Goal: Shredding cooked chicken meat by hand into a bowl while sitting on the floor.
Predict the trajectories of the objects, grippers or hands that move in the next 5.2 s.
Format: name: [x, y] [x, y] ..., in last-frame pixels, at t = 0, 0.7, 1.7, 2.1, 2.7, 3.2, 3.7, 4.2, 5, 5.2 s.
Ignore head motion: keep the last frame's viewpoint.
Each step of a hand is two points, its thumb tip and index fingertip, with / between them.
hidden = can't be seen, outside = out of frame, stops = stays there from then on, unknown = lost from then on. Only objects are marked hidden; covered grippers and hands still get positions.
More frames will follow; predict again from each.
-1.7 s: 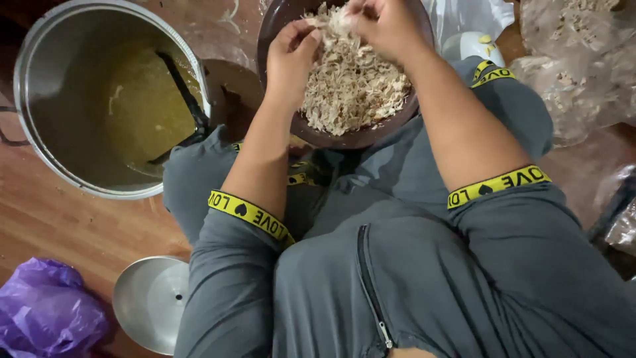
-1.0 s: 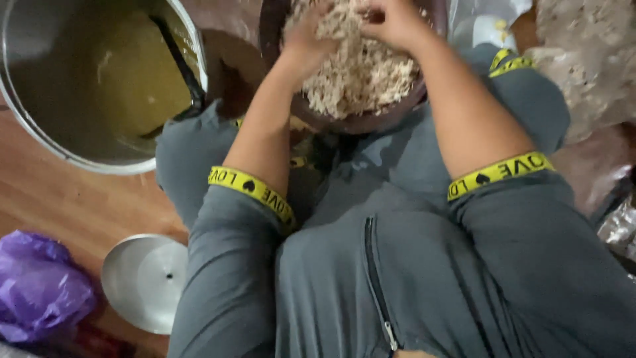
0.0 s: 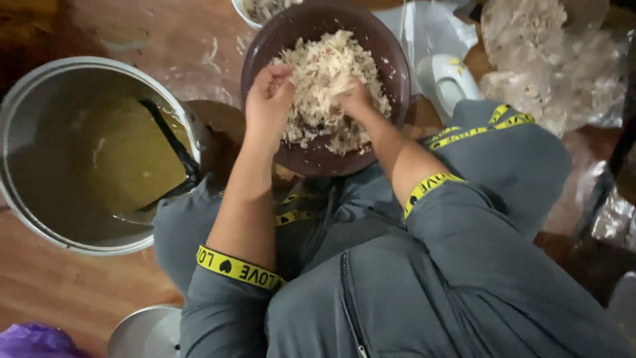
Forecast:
clump of cooked chicken meat: [336, 89] [333, 75] [300, 74] [296, 79] [306, 79] [297, 79] [295, 87] [291, 86] [290, 83] [297, 81]
pile of shredded chicken: [328, 92] [336, 101] [328, 112] stops
left hand: [288, 86]/[291, 70] [312, 98]/[311, 93] [295, 95]/[287, 77] [290, 89]/[290, 80] [299, 90]/[303, 89] [289, 88]/[292, 86] [285, 93]/[288, 87] [282, 91]/[283, 87] [289, 100]/[273, 66] [291, 101]/[281, 80]
right hand: [337, 101]/[349, 80] [347, 79]/[349, 67] [305, 78]/[307, 61] [307, 87]/[309, 77] [322, 75]/[315, 74] [315, 79]/[306, 74] [309, 86]/[297, 75] [293, 93]/[302, 93] [306, 94]/[311, 82] [315, 80]/[311, 73]

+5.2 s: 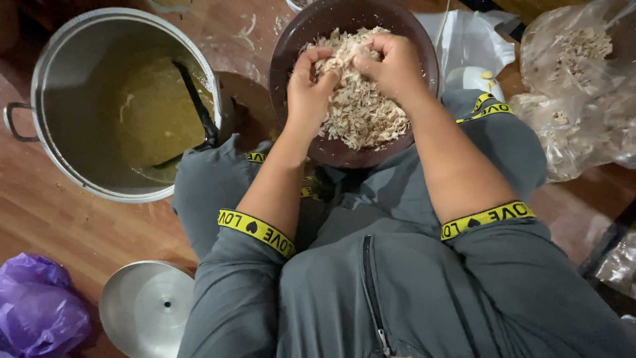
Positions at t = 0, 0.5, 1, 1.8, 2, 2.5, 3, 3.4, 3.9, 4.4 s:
clump of cooked chicken meat: [344, 60] [343, 57] [347, 48] [338, 66] [331, 65] [341, 58] stops
left hand: [334, 77]/[329, 55] [338, 72]/[341, 66] [329, 68]/[329, 64] [334, 78]/[329, 59] [328, 73]/[320, 53] [334, 73]/[330, 54] [330, 74]/[331, 58] stops
right hand: [361, 62]/[358, 55] [357, 63]/[357, 53] [365, 58]/[356, 39] [350, 74]/[351, 69] [372, 46]/[370, 41] [354, 65]/[356, 58] [352, 72]/[350, 62] [352, 72]/[352, 68] [348, 64]/[351, 64] [350, 57]/[349, 54]

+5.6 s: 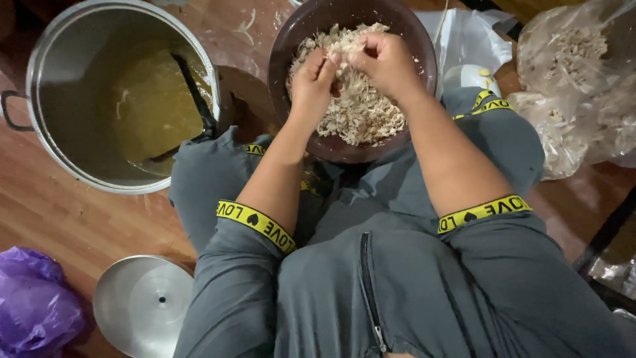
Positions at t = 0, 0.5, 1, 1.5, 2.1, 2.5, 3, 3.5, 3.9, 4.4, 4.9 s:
clump of cooked chicken meat: [343, 50] [345, 56] [338, 53] [342, 60] [334, 66] hidden hidden hidden hidden hidden hidden
pile of shredded chicken: [355, 99] [355, 99] [355, 99] [355, 99] [355, 99] [348, 98] [357, 71] [356, 90] [353, 90] [367, 79] [362, 82]
left hand: [338, 60]/[339, 64] [333, 66]/[335, 64] [325, 70]/[331, 49] [337, 70]/[323, 44] [321, 66]/[319, 36] [327, 71]/[316, 56] [304, 53]/[297, 32] [302, 46]/[299, 37] [302, 39]/[302, 35] [303, 44]/[299, 30] [313, 55]/[312, 51]
right hand: [352, 59]/[352, 55] [367, 41]/[366, 34] [359, 56]/[349, 48] [341, 68]/[346, 59] [343, 75]/[341, 72] [358, 89]/[352, 90] [309, 86]/[304, 71] [372, 74]/[374, 43] [376, 59]/[376, 41] [334, 122]/[331, 121] [333, 107]/[331, 117]

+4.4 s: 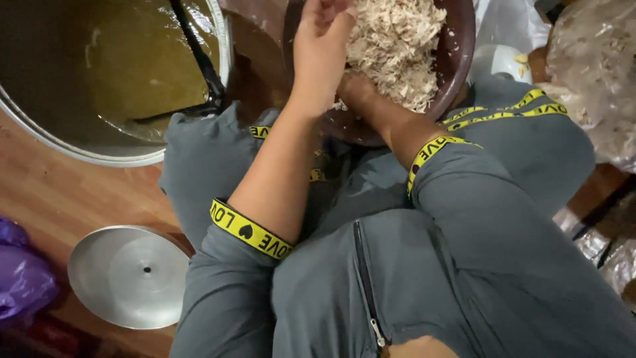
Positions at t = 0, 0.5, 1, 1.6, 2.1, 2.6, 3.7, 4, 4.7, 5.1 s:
clump of cooked chicken meat: hidden hidden [385, 46] [389, 31] [388, 26] [395, 30] [394, 31] [396, 28] [384, 28] [399, 26]
pile of shredded chicken: [390, 48] [392, 57] [382, 77] stops
left hand: [348, 14]/outside [354, 28]/[350, 19] [368, 63]/[369, 43] [372, 48]/[379, 37] [379, 36]/[383, 25] [381, 43]/[385, 16] [384, 49]/[388, 25] [383, 53]/[385, 24] [378, 40]/[378, 18] [382, 41]/[382, 19]
right hand: [347, 96]/[343, 94] [354, 84]/[350, 95] [398, 66]/[401, 35] [403, 48]/[408, 39] [407, 45]/[408, 23] [423, 35]/[411, 27] [400, 42]/[413, 43] [411, 48]/[413, 30] [440, 25]/[439, 20] [422, 37]/[414, 28]

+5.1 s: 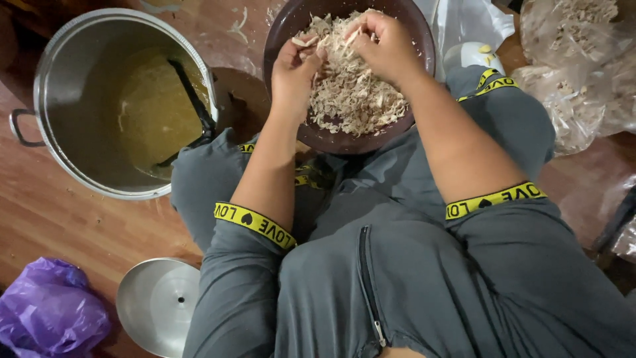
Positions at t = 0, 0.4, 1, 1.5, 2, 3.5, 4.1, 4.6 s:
clump of cooked chicken meat: [333, 40] [334, 48] [330, 53] [337, 44] [332, 41] hidden hidden hidden
left hand: [322, 54]/[318, 38] [326, 55]/[328, 49] [327, 65]/[329, 42] [328, 60]/[321, 37] [331, 56]/[327, 46] [312, 68]/[308, 62] [314, 55]/[305, 58] [305, 47]/[299, 54]
right hand: [355, 44]/[347, 39] [345, 52]/[343, 41] [342, 68]/[343, 52] [353, 60]/[338, 28] [344, 58]/[343, 46] [380, 105]/[382, 98] [342, 67]/[348, 67] [361, 125]/[380, 95]

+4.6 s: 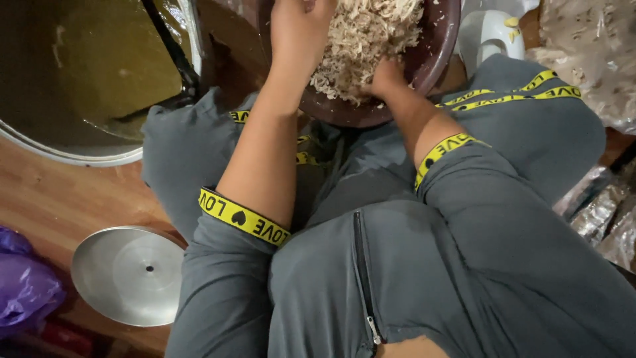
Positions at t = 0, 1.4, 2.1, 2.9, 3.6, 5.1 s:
pile of shredded chicken: [363, 42] [373, 21] [359, 51] stops
left hand: outside/[317, 2] outside [353, 11]/[352, 2] outside outside outside
right hand: [362, 94]/[386, 61] [316, 35]/[315, 28] [376, 9]/outside [374, 3]/outside outside outside

